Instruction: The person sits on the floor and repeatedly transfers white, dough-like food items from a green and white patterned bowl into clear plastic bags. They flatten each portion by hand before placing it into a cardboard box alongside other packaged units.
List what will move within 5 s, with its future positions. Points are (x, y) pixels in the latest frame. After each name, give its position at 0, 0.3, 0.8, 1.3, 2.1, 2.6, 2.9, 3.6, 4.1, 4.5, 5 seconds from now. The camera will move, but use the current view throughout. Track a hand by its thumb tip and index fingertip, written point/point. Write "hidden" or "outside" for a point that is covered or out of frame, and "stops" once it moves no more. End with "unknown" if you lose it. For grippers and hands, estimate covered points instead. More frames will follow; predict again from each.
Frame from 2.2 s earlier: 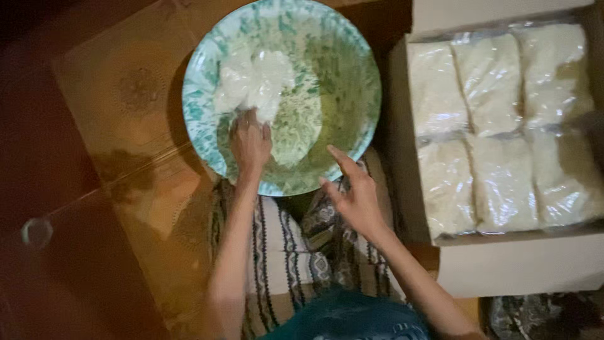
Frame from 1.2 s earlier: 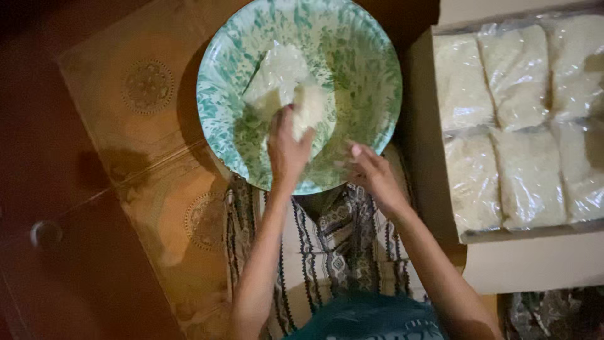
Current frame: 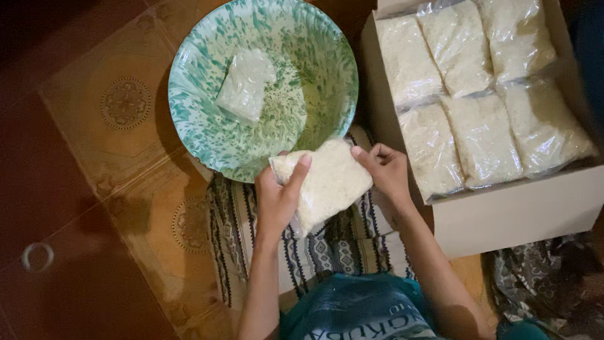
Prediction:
clear bag of white dough: (324, 183) (311, 162) (385, 188) (387, 188) (434, 176) (438, 191) (483, 167) (472, 181) (455, 152) (458, 148) (435, 148)
left hand: (307, 158)/(306, 164) (347, 180)/(337, 163) (388, 194)/(364, 149) (420, 211)/(397, 153) (412, 196)/(393, 142) (434, 180)/(429, 129) (462, 237)/(476, 189) (446, 121)/(436, 117) (450, 92)/(434, 87) (445, 100)/(443, 88) (403, 131)/(404, 113)
right hand: (356, 151)/(364, 164) (356, 160)/(330, 174) (414, 152)/(364, 143) (416, 156)/(355, 138) (458, 143)/(404, 117) (461, 165)/(417, 139) (501, 136)/(457, 105) (490, 158)/(427, 140) (444, 188)/(461, 205) (448, 181)/(472, 186) (421, 183)/(430, 175)

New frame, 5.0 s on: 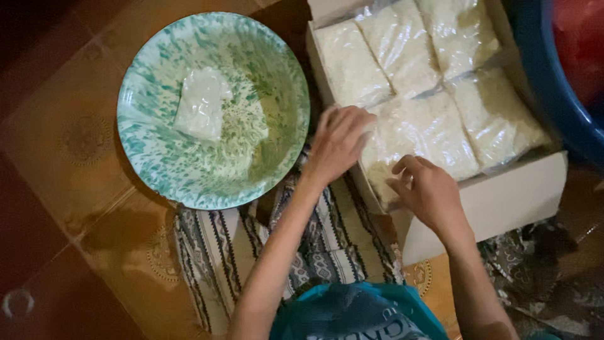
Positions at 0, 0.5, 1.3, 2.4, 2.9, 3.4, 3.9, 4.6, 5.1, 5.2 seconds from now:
clear bag of white dough: (389, 156) (365, 138) stops
clear bag of white dough: (202, 104) (203, 101) (207, 123) (359, 191) (369, 189) (379, 187) (362, 224) (379, 198) (381, 208) (386, 204)
left hand: (368, 133)/(366, 114) (225, 136)/(197, 112) (208, 128)/(199, 119) (398, 233)/(381, 170) (384, 222)/(375, 171) (384, 218)/(383, 171) (364, 163)/(350, 162) (402, 182)/(382, 130) (399, 195)/(395, 138) (390, 186)/(379, 131)
right hand: (391, 183)/(399, 175) (277, 211)/(285, 200) (283, 187)/(284, 177) (387, 157)/(335, 131) (400, 162)/(357, 147) (427, 158)/(382, 132) (404, 176)/(342, 177) (417, 165)/(371, 151) (413, 171)/(371, 160) (418, 169)/(372, 164)

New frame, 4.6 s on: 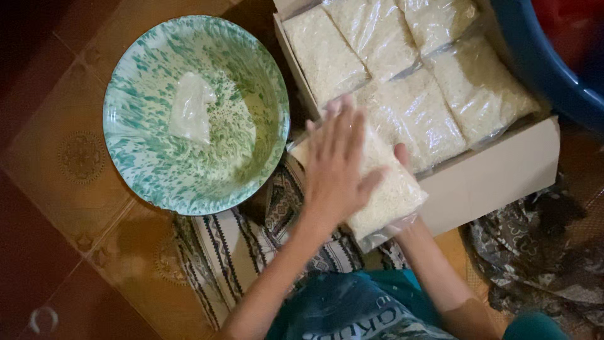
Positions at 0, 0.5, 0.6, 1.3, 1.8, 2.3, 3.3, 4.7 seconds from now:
clear bag of white dough: (363, 184) (366, 194) (371, 189) (398, 176) (397, 188) (429, 119) (419, 109) (424, 113)
left hand: (387, 166)/(360, 115) (386, 179)/(374, 122) (375, 171)/(357, 116) (387, 157)/(376, 104) (402, 144)/(382, 102) (396, 82)/(386, 75) (425, 106)/(427, 66) (205, 128)/(196, 124)
right hand: (403, 147)/(356, 138) (401, 154)/(356, 148) (405, 151)/(358, 151) (450, 153)/(399, 147) (448, 154)/(388, 147) (498, 125)/(453, 106) (379, 130)/(404, 84) (250, 192)/(253, 162)

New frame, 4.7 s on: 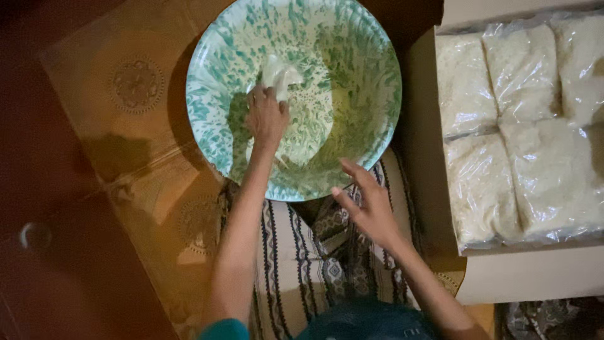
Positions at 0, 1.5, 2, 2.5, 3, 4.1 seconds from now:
small clear bag of white dough: (278, 77) (396, 186) (368, 141) (348, 146) (304, 154) (249, 154)
left hand: (278, 102)/(270, 94) (393, 164)/(377, 125) (337, 167)/(332, 153) (337, 169)/(340, 169) (294, 131)/(301, 135) (247, 144)/(239, 130)
right hand: (334, 190)/(342, 159) (401, 157)/(394, 136) (417, 108)/(366, 98) (390, 106)/(352, 103) (338, 132)/(351, 106) (274, 140)/(278, 141)

